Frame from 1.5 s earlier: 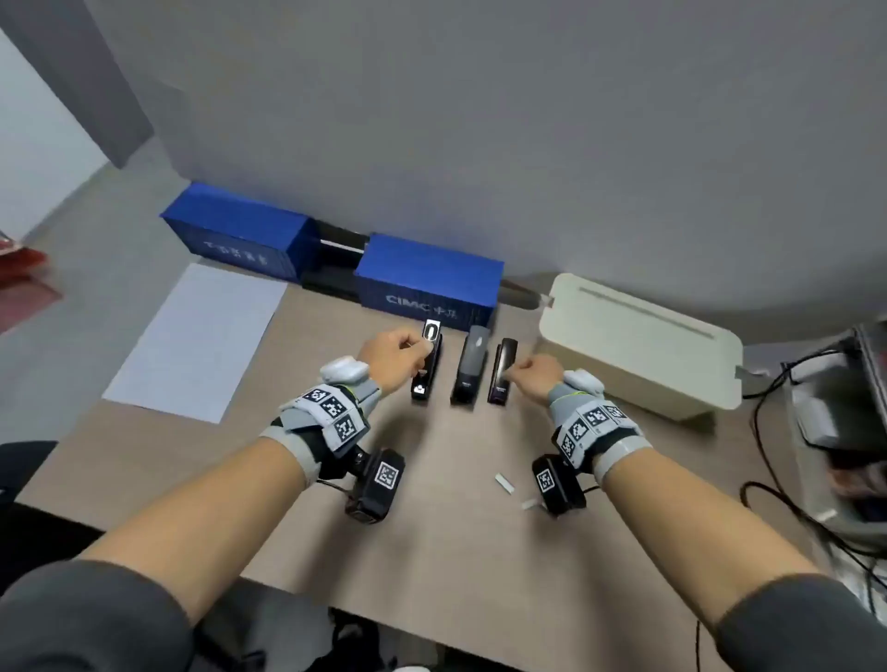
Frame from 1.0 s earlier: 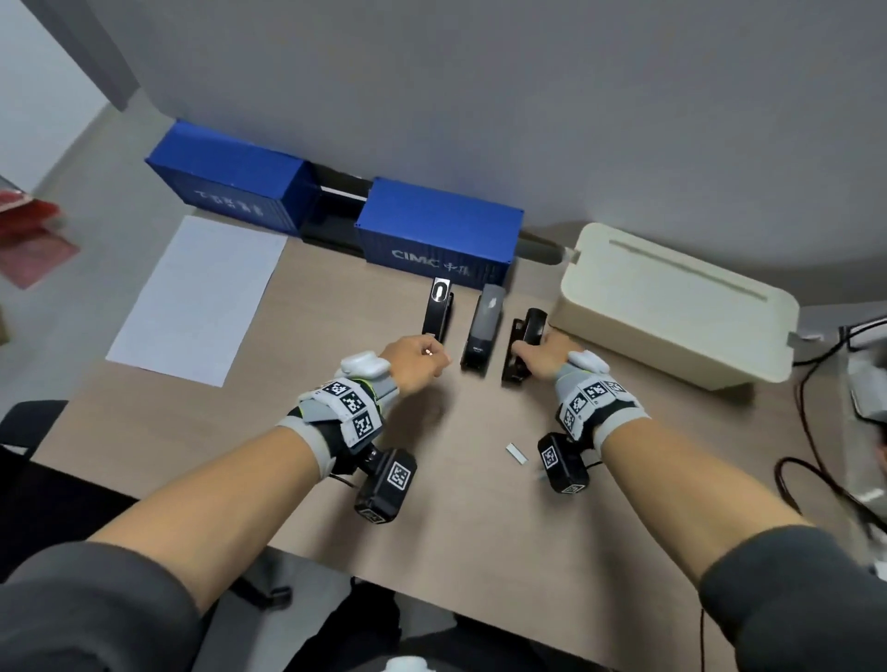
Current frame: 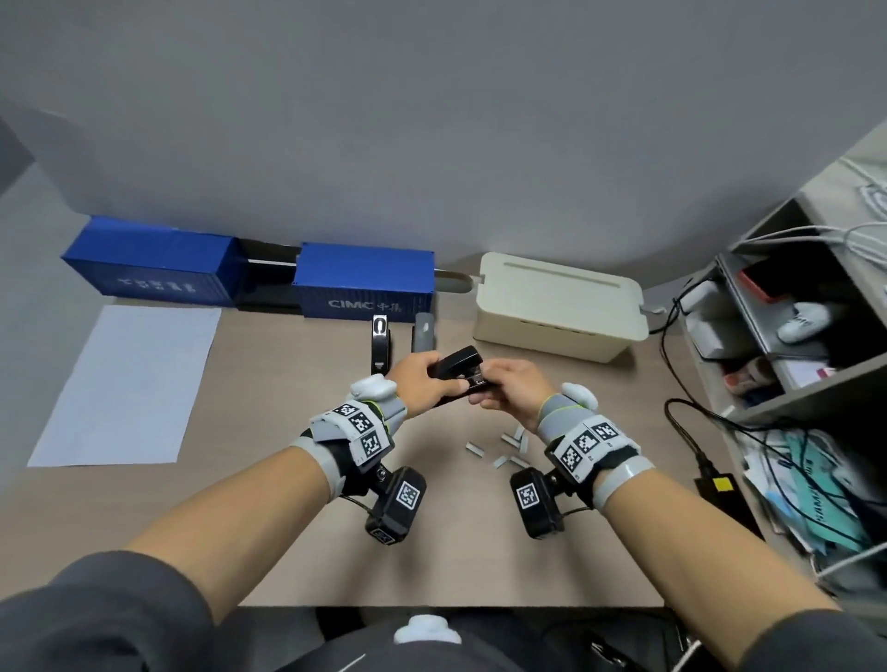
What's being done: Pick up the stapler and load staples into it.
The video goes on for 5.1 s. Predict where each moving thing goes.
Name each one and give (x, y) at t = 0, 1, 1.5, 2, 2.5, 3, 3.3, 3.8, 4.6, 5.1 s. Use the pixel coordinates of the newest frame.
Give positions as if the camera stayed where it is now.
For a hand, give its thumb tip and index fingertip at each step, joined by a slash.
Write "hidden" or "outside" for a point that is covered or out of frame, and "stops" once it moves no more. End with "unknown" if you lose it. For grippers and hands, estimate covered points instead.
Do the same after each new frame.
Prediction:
slim black stapler: (459, 370) (448, 372) (424, 389) (416, 401) (432, 388) (441, 385) (442, 380) stops
staple strip: (509, 441) (509, 441) hidden hidden hidden (504, 366) (484, 372) stops
left hand: (467, 383)/(454, 378) (444, 361)/(451, 368) (421, 382)/(423, 387) (415, 393)/(414, 400) (431, 379)/(429, 384) (437, 376)/(434, 382) (440, 370)/(437, 377) (441, 370)/(442, 377) stops
right hand: (483, 370)/(470, 371) (520, 387)/(503, 369) (514, 438)/(514, 428) (504, 424)/(507, 426) (531, 378)/(517, 380) (496, 373)/(489, 361) (474, 380)/(470, 368) (467, 381)/(465, 372) (476, 391)/(466, 376) (480, 385)/(469, 373)

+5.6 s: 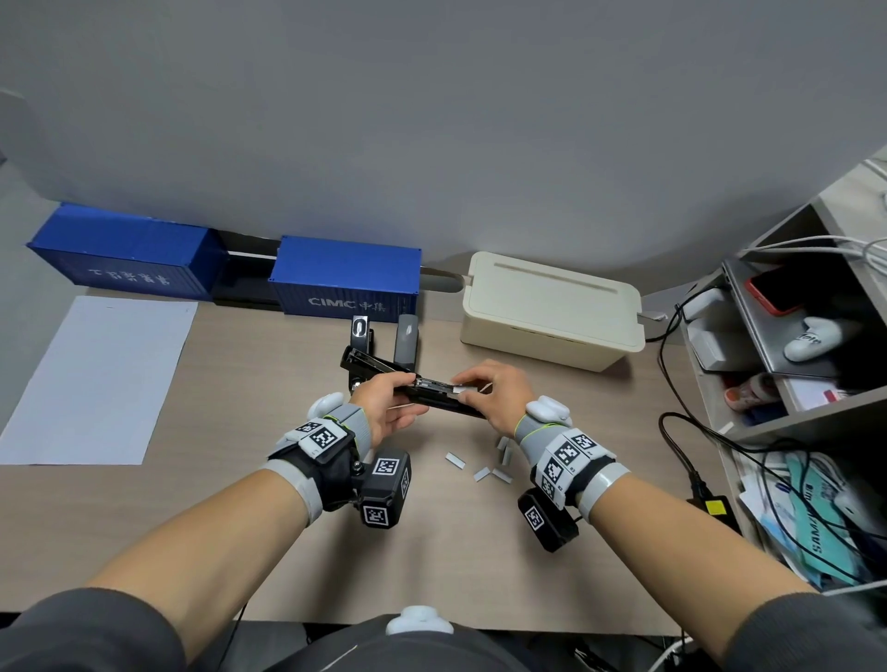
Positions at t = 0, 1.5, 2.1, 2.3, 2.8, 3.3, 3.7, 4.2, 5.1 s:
slim black stapler: (417, 385) (407, 388) (408, 405) (402, 413) (393, 419) (406, 407) (404, 402) stops
staple strip: (504, 442) (504, 442) (504, 442) (504, 442) (494, 424) (483, 404) (479, 404) (471, 399) (463, 395)
left hand: (414, 377)/(416, 383) (406, 377)/(409, 381) (406, 397)/(409, 402) (399, 406)/(403, 411) (391, 412)/(395, 418) (404, 398)/(408, 403) (404, 393)/(406, 399) stops
right hand: (459, 394)/(453, 382) (479, 382)/(470, 398) (522, 436)/(527, 451) (500, 428)/(524, 450) (506, 420)/(513, 421) (482, 397)/(483, 389) (481, 393)/(479, 386) (473, 392)/(472, 387) (467, 392)/(471, 389)

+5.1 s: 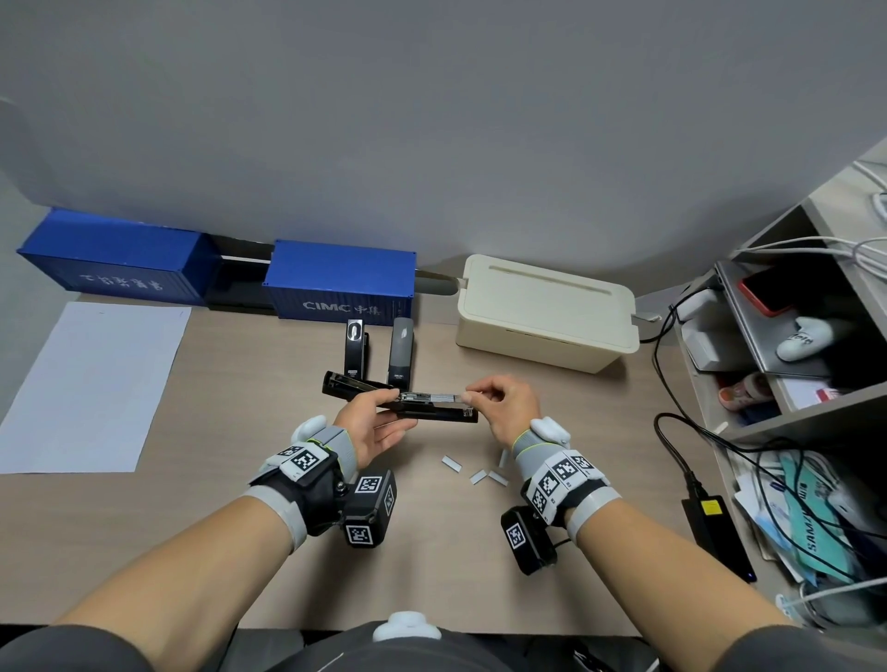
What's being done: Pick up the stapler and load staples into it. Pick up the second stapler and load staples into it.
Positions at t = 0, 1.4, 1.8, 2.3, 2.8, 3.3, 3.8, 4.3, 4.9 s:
slim black stapler: (401, 400) (454, 380) (438, 375) (440, 364) (435, 353) stops
grey stapler: (401, 352) (401, 352) (401, 352) (402, 339) (401, 363) (406, 397) (417, 391) (404, 389) (364, 423)
left hand: (399, 392)/(403, 397) (446, 394)/(444, 375) (439, 386)/(426, 379) (412, 351)/(385, 326) (401, 380)/(394, 358) (414, 415)/(400, 392) (424, 402)/(414, 376) (360, 363)/(377, 372) (353, 405)/(357, 412)
right hand: (463, 394)/(466, 392) (459, 360)/(478, 356) (438, 360)/(444, 362) (423, 361)/(442, 358) (425, 350)/(448, 369) (434, 381)/(436, 398) (452, 381)/(443, 388) (489, 387)/(474, 388) (448, 462)/(455, 456)

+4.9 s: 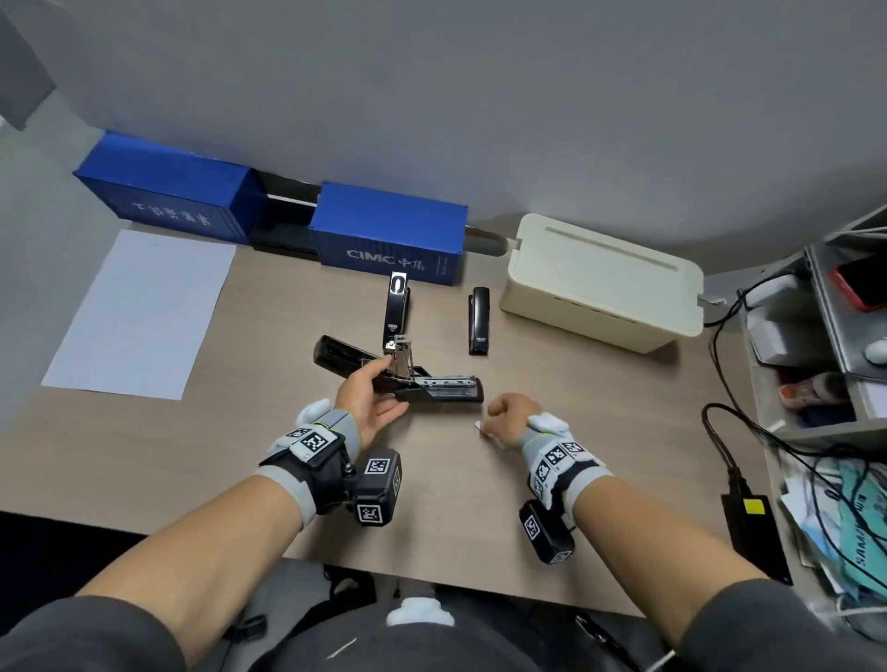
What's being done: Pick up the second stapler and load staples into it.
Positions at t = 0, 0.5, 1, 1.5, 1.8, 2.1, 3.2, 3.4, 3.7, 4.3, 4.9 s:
grey stapler: (402, 378) (397, 378) (443, 372) (448, 371) (446, 371) (444, 371) (441, 393) (437, 392) (440, 386) (439, 376) (440, 376)
staple strip: (480, 425) (496, 401) (515, 373) (498, 377) (495, 376) (486, 380) hidden hidden hidden hidden hidden
staple strip: (531, 449) (531, 449) (531, 449) (531, 449) (531, 449) (531, 449) (531, 449) (533, 445) (543, 398) (511, 387) (499, 389)
left hand: (393, 359)/(395, 367) (389, 358)/(387, 365) (438, 351)/(437, 358) (449, 351)/(452, 356) (447, 350)/(448, 356) (445, 349)/(446, 358) (438, 375)/(441, 380) (435, 373)/(436, 381) (439, 365)/(441, 372) (436, 355)/(438, 361) (439, 356)/(443, 364)
right hand: (482, 427)/(489, 421) (505, 390)/(505, 387) (515, 383)/(520, 369) (498, 380)/(502, 369) (495, 379)/(500, 370) (490, 383)/(495, 373) (519, 456)/(533, 455) (526, 447)/(537, 454) (549, 403)/(541, 399) (506, 388)/(503, 379) (496, 394)/(494, 378)

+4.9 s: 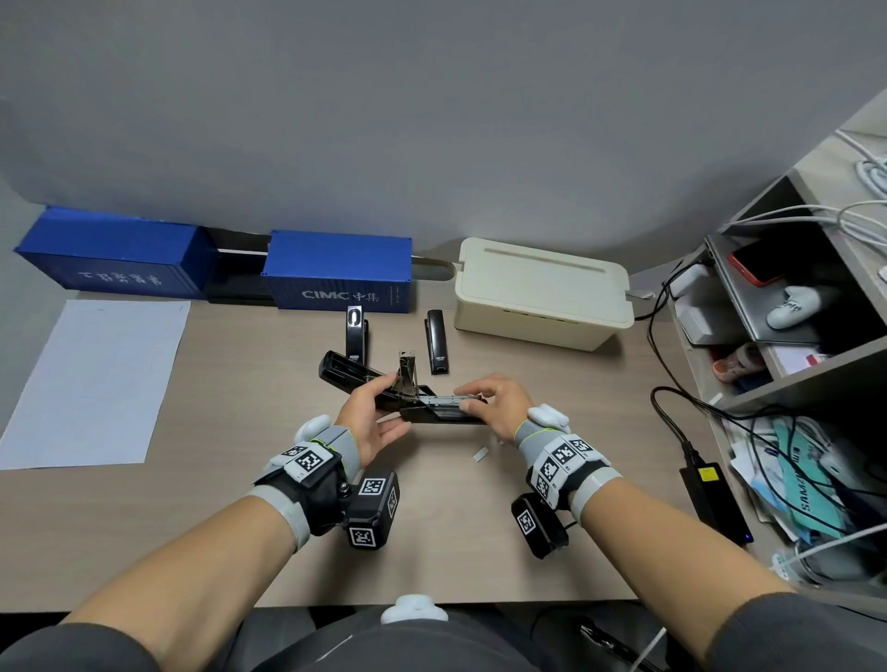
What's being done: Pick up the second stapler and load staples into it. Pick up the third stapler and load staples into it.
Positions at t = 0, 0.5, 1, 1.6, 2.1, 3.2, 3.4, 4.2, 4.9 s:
grey stapler: (403, 396) (412, 387) (424, 355) (408, 336) (398, 330) (402, 340) stops
black stapler with silver trim: (356, 335) (356, 335) (356, 335) (356, 335) (356, 335) (352, 329) (351, 349) (382, 425) (376, 438)
left hand: (399, 377)/(404, 384) (398, 366)/(409, 370) (436, 371)/(425, 354) (421, 359)/(403, 331) (413, 344)/(394, 340) (353, 352)/(340, 337) (354, 366)/(339, 347) (378, 455)/(386, 419) (340, 466)/(349, 445)
right hand: (458, 406)/(455, 392) (471, 411)/(471, 390) (441, 361)/(455, 336) (400, 321)/(412, 321) (471, 341)/(468, 342) (443, 348)/(453, 346) (452, 364)/(452, 363) (416, 413)/(407, 415) (425, 424)/(416, 425)

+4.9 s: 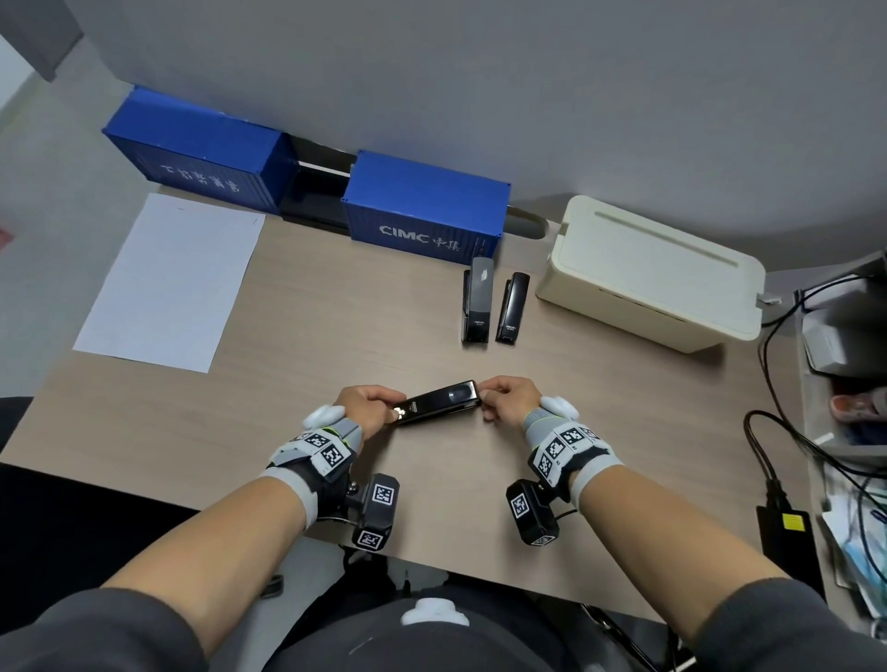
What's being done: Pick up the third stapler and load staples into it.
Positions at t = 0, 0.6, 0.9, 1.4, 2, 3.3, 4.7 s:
black stapler with silver trim: (435, 403) (439, 404) (440, 403) (443, 402) (458, 400) (471, 399) (468, 397)
staple strip: hidden hidden hidden hidden hidden (558, 423) (500, 401)
left hand: (392, 418)/(404, 401) (405, 416)/(408, 401) (406, 413)/(410, 400) (406, 416)/(409, 405) (452, 424)/(451, 389) (461, 414)/(477, 389) (462, 414)/(476, 388)
right hand: (485, 396)/(476, 395) (485, 394)/(478, 393) (488, 392)/(480, 394) (501, 390)/(492, 392) (569, 404)/(559, 401) (565, 415)/(562, 421) (515, 402)/(505, 396)

